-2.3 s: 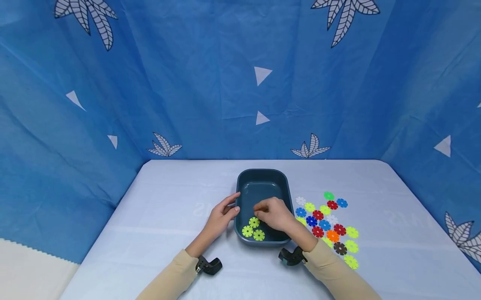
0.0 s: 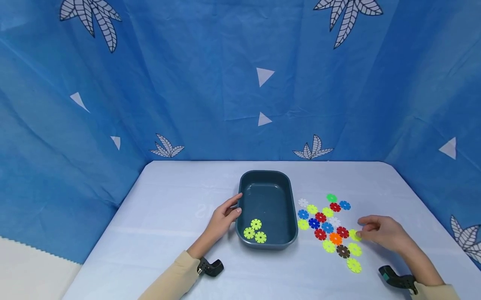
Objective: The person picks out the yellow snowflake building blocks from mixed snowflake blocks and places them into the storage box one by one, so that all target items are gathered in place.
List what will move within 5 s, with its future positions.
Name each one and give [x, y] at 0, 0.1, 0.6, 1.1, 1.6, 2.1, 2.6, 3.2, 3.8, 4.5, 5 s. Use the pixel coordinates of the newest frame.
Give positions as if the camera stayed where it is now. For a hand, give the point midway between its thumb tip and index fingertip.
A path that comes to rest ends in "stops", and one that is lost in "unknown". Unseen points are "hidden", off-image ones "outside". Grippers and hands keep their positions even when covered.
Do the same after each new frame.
yellow snowflake block: [355, 235] [355, 235] [355, 234] [356, 233] [357, 232] [357, 232] [358, 231] [359, 228] [358, 227] [336, 212] [312, 203]
right hand: [360, 231] [359, 231] [358, 234] [358, 235] [359, 236] [358, 235] [357, 234] [360, 227] [360, 225] [337, 211] [313, 200]

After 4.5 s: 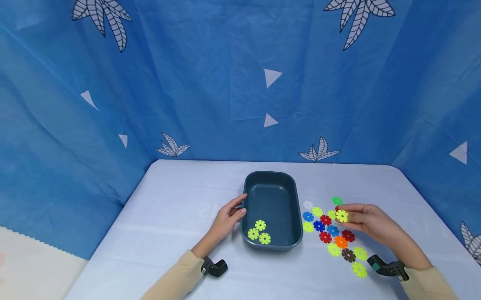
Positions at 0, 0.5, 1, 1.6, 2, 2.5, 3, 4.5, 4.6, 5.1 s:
yellow snowflake block: [342, 216] [318, 206] [295, 199] [264, 203] [256, 205] [254, 212] [252, 218] [252, 225] stops
right hand: [343, 215] [319, 203] [296, 196] [265, 200] [256, 203] [254, 210] [253, 215] stops

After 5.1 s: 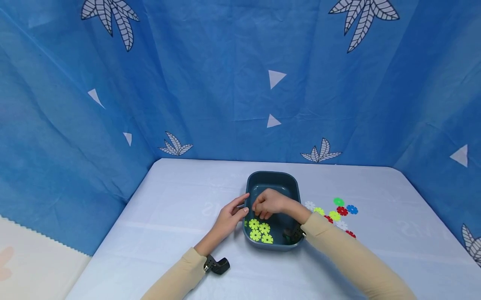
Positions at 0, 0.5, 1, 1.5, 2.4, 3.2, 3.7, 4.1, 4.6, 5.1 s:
right hand: [253, 212] [263, 198] [292, 184] [325, 192] [336, 210] [334, 218] [334, 220] [334, 220] [334, 215] [333, 208]

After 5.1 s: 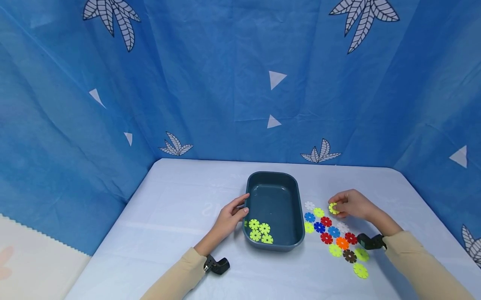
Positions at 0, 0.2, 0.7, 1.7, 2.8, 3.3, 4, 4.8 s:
yellow snowflake block: [334, 208] [333, 207] [326, 200] [292, 191] [262, 203] [261, 213] [263, 217] [263, 219]
right hand: [333, 209] [332, 207] [325, 198] [293, 187] [262, 201] [262, 211] [262, 215] [264, 214]

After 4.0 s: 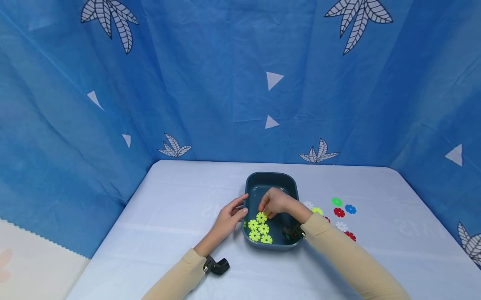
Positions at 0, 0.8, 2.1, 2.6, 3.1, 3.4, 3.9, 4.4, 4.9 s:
right hand: [261, 215] [263, 214] [269, 200] [305, 187] [323, 196] [323, 202] [320, 208] [318, 213] [318, 214]

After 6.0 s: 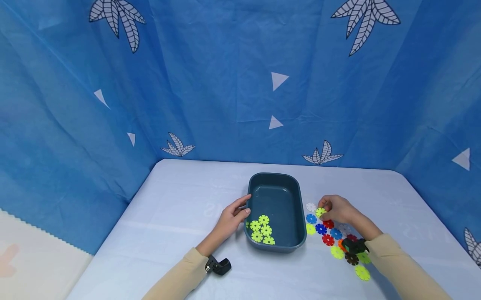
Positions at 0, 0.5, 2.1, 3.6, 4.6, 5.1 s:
yellow snowflake block: [320, 212] [321, 212] [306, 184] [262, 197] [258, 210] [256, 215]
right hand: [322, 217] [321, 213] [305, 182] [262, 194] [257, 207] [255, 211]

